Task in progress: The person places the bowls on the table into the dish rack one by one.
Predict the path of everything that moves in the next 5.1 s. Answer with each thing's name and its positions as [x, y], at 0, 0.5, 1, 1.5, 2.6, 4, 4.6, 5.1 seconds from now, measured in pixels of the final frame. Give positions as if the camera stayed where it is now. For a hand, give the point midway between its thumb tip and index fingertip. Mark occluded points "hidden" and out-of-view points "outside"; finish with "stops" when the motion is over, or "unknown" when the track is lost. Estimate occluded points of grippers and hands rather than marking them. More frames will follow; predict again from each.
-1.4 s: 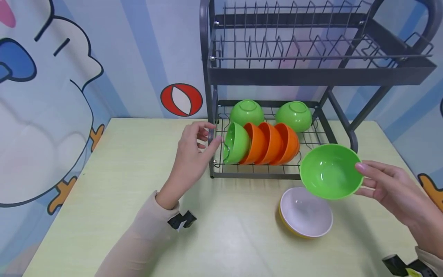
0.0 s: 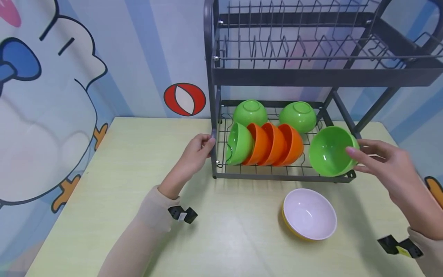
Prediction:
green plastic bowl: [333, 152] [329, 148] [324, 146] [321, 145] [313, 145] [308, 145] stops
right hand: [341, 145] [337, 142] [330, 141] [325, 139] [313, 139] [303, 139] stops

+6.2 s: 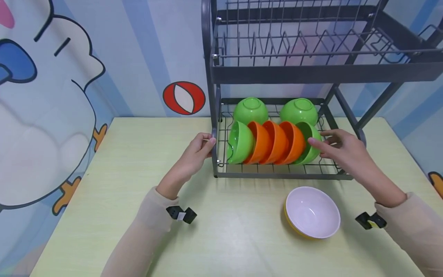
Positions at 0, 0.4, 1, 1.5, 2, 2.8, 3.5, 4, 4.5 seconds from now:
left hand: [215, 140] [215, 139] [209, 142] [218, 150] [233, 167] [270, 185] [284, 192] [286, 193] [287, 195]
right hand: [308, 137] [313, 137] [322, 139] [331, 143] [335, 150] [335, 159] [331, 167] [332, 174] [333, 180]

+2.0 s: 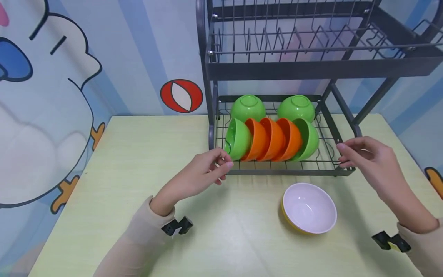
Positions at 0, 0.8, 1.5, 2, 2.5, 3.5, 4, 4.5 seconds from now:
white plastic bowl: [309, 208] [309, 208] [309, 208] [309, 208] [309, 208] [311, 209] [313, 209] [319, 207]
left hand: [231, 165] [268, 181] [282, 189] [284, 190] [284, 192] [284, 189] [286, 188] [289, 186]
right hand: [331, 146] [332, 155] [328, 163] [329, 170] [329, 176] [332, 178] stops

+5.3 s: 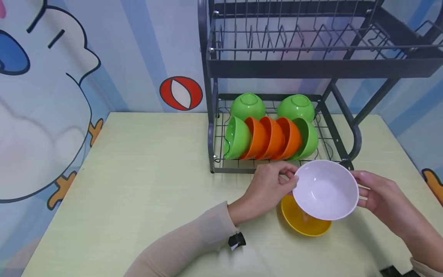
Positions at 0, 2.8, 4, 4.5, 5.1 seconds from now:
white plastic bowl: [325, 190] [336, 182] hidden hidden [356, 150]
left hand: [292, 174] [236, 134] [211, 131] stops

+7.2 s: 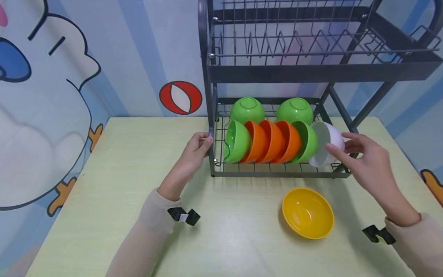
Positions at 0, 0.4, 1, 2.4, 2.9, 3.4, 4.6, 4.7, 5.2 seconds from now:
left hand: [212, 137] [211, 137] [212, 137] [212, 137] [209, 138] [216, 147] [272, 190] [274, 190] [281, 194]
right hand: [326, 141] [322, 140] [318, 141] [324, 144] [333, 150] [336, 156] [332, 176] [331, 178] [332, 180]

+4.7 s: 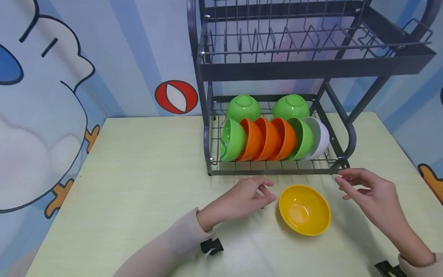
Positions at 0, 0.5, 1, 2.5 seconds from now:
left hand: [270, 187] [278, 191] [278, 195] [279, 195]

